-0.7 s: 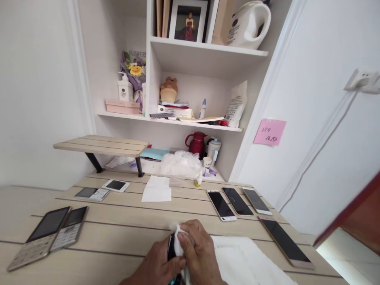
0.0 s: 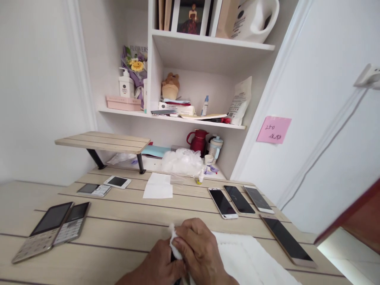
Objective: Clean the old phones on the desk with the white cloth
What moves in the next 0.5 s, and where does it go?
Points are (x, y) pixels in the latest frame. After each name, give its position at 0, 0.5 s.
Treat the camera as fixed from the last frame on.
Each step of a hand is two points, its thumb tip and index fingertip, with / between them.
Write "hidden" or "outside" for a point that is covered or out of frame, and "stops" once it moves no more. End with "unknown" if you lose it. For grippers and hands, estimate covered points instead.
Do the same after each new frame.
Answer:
light blue phone: (174, 260) (174, 252)
left hand: (194, 261)/(190, 271) (191, 258)/(187, 256)
right hand: (178, 237)/(172, 238) (184, 230)/(179, 235)

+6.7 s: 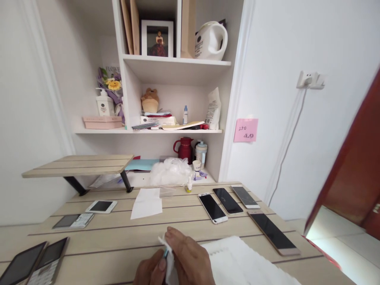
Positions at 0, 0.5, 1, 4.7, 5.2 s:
light blue phone: hidden hidden (163, 261) hidden (165, 269)
small white cloth: (170, 260) (170, 264) (173, 263) (174, 264) (177, 269)
right hand: (174, 252)/(169, 236) (173, 254)/(167, 238) (176, 249)/(170, 236) (180, 242)/(171, 233) (181, 238)/(172, 234)

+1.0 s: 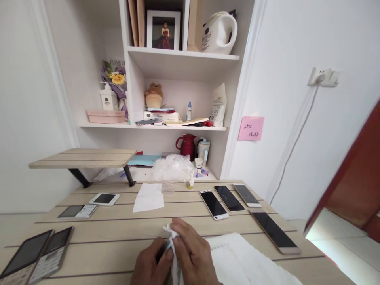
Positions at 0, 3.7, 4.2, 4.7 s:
right hand: (177, 243)/(172, 230) (182, 236)/(173, 227) (184, 232)/(174, 228) (182, 231)/(173, 227)

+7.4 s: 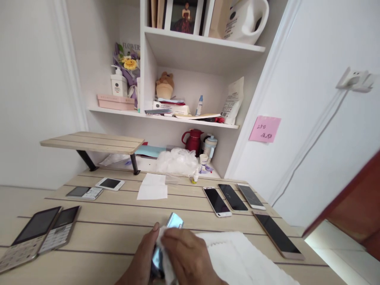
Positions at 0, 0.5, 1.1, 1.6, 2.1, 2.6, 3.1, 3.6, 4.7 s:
light blue phone: (164, 241) (162, 256) (167, 235) (161, 244) (159, 244) (159, 245) (160, 244) (160, 239) (158, 229)
small white cloth: (166, 256) (173, 248) (161, 255) (174, 249) (175, 249) (175, 249) (173, 251) (167, 255) (154, 270)
left hand: (158, 226)/(166, 233) (165, 228)/(171, 242) (162, 221)/(167, 244) (158, 218)/(170, 237) (157, 216)/(172, 235) (159, 218)/(170, 241) (160, 219)/(171, 241) (159, 218)/(171, 235) (157, 217)/(162, 230)
right hand: (169, 247)/(159, 243) (177, 239)/(167, 229) (167, 250)/(156, 247) (178, 238)/(168, 228) (181, 237)/(170, 227) (181, 237)/(170, 226) (177, 239)/(166, 228) (170, 247)/(161, 232) (159, 262)/(149, 248)

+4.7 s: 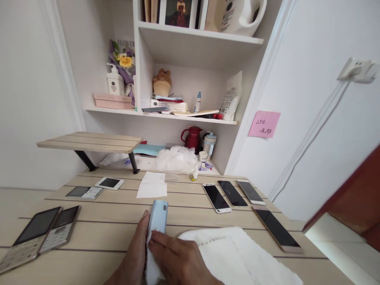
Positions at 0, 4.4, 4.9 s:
small white cloth: (153, 267) (178, 241) (178, 236)
right hand: (157, 259)/(147, 246) (181, 231)/(174, 224) (182, 222)/(179, 210)

